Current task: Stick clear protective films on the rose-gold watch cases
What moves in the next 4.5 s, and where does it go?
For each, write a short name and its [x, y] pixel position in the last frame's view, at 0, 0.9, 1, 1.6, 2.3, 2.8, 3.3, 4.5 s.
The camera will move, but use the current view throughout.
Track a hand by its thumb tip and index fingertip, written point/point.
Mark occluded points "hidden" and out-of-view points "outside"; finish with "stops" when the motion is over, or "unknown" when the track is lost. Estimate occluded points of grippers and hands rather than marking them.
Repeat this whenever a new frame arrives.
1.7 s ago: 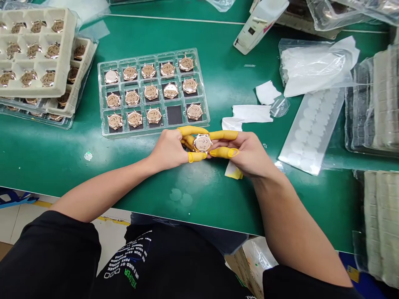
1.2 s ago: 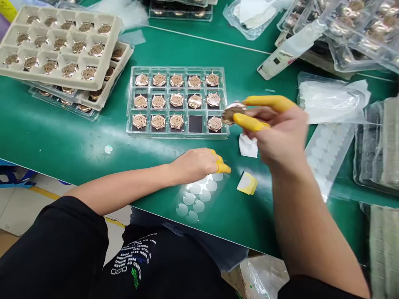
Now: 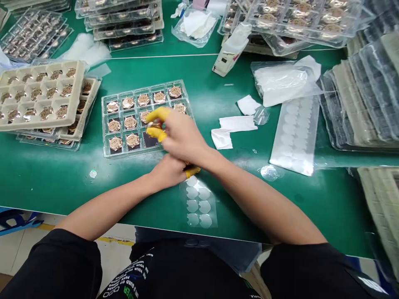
rose-gold watch case: [156, 125] [194, 153] [194, 153] [191, 156] [195, 155] [200, 164] [200, 164] [206, 182]
white wiping cloth: [221, 139] [220, 139] [221, 137] [197, 158] [221, 145] stops
left hand: [196, 168]/[196, 167] [199, 165]/[196, 146] [199, 165]/[196, 145] [198, 168]/[198, 149] [197, 166]/[197, 147] [201, 170]/[206, 160] [200, 169]/[208, 158] [203, 188]/[219, 180]
right hand: [162, 132]/[154, 124] [220, 136]/[216, 131] [219, 136]/[215, 134] [202, 155]/[196, 153] [215, 144]/[213, 137] [208, 153]/[203, 140] [208, 152]/[207, 136] [213, 163]/[206, 160]

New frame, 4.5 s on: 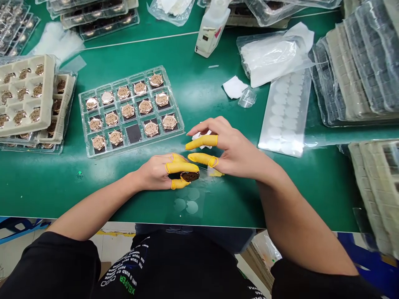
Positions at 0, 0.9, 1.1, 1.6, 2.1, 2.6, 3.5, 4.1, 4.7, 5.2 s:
rose-gold watch case: [190, 175] [183, 154] stops
left hand: [188, 181]/[200, 172] [185, 167]/[187, 145] [186, 168]/[189, 145] stops
right hand: [195, 155]/[188, 152] [190, 151]/[190, 153] [189, 152]/[189, 154] [189, 151]/[188, 152] [189, 151]/[187, 152] [187, 150]/[188, 152] [191, 154]/[188, 153] stops

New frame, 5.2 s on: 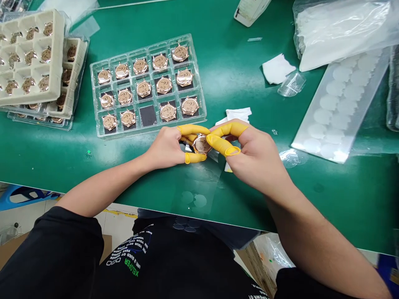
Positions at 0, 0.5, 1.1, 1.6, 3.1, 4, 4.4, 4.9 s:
yellow and white scraper card: [228, 169] [228, 169] [228, 169] [228, 169] [244, 125] [207, 141] [205, 139] [210, 146]
right hand: [212, 143]/[208, 141] [212, 142]/[207, 140] [212, 141]/[207, 140] [212, 141]/[208, 140] [240, 130]/[245, 131] [220, 135]/[206, 138] [223, 133]/[208, 137] [223, 135]/[208, 145]

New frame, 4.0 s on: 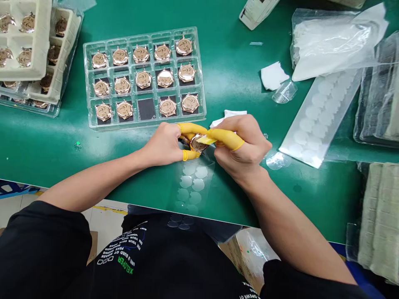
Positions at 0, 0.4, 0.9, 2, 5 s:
rose-gold watch case: [199, 143] [199, 143] [199, 139] [198, 142] [144, 108]
yellow and white scraper card: [207, 140] [206, 137] [210, 144] [212, 150] hidden
left hand: [197, 154]/[208, 136] [196, 154]/[207, 134] [201, 156]/[207, 132] [198, 156]/[203, 133] [196, 154]/[205, 145]
right hand: [219, 134]/[206, 136] [222, 132]/[209, 135] [222, 134]/[208, 143] [214, 145]/[211, 151] [158, 112]/[151, 107]

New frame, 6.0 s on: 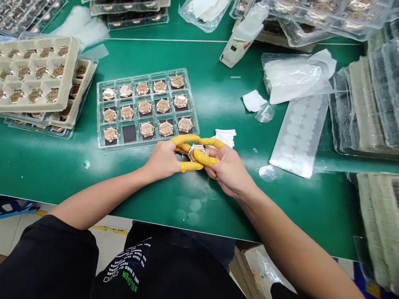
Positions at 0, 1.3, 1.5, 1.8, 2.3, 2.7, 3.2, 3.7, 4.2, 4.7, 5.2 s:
white wiping cloth: [219, 140] [215, 147] [231, 140] [195, 152] [205, 157] [194, 152] [223, 139] stops
left hand: [201, 168]/[200, 142] [201, 165]/[196, 142] [200, 165]/[197, 143] [199, 166]/[198, 145] [198, 166]/[198, 146] [197, 166]/[198, 146] [198, 167]/[203, 150] [199, 167]/[198, 143] stops
right hand: [191, 156]/[200, 144] [224, 142]/[214, 140] [229, 136]/[222, 134] [200, 152]/[195, 152] [202, 149]/[201, 150] [200, 148]/[200, 149] [214, 155]/[211, 148] [220, 157]/[219, 161] [200, 153]/[201, 152] stops

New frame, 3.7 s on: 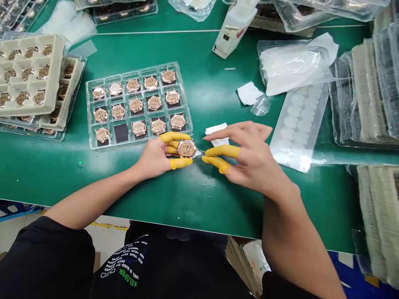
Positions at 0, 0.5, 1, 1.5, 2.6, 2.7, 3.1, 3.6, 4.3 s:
yellow and white scraper card: [252, 140] [252, 140] [252, 140] [252, 140] [252, 140] [252, 140] [252, 140] [252, 140] [219, 146]
right hand: [211, 154]/[210, 158] [191, 151]/[192, 149] [188, 151]/[192, 150] [188, 151]/[192, 150] [180, 155]/[187, 146] [180, 156]/[187, 151] [182, 157]/[188, 151] [252, 145]/[252, 127] [218, 146]/[216, 145]

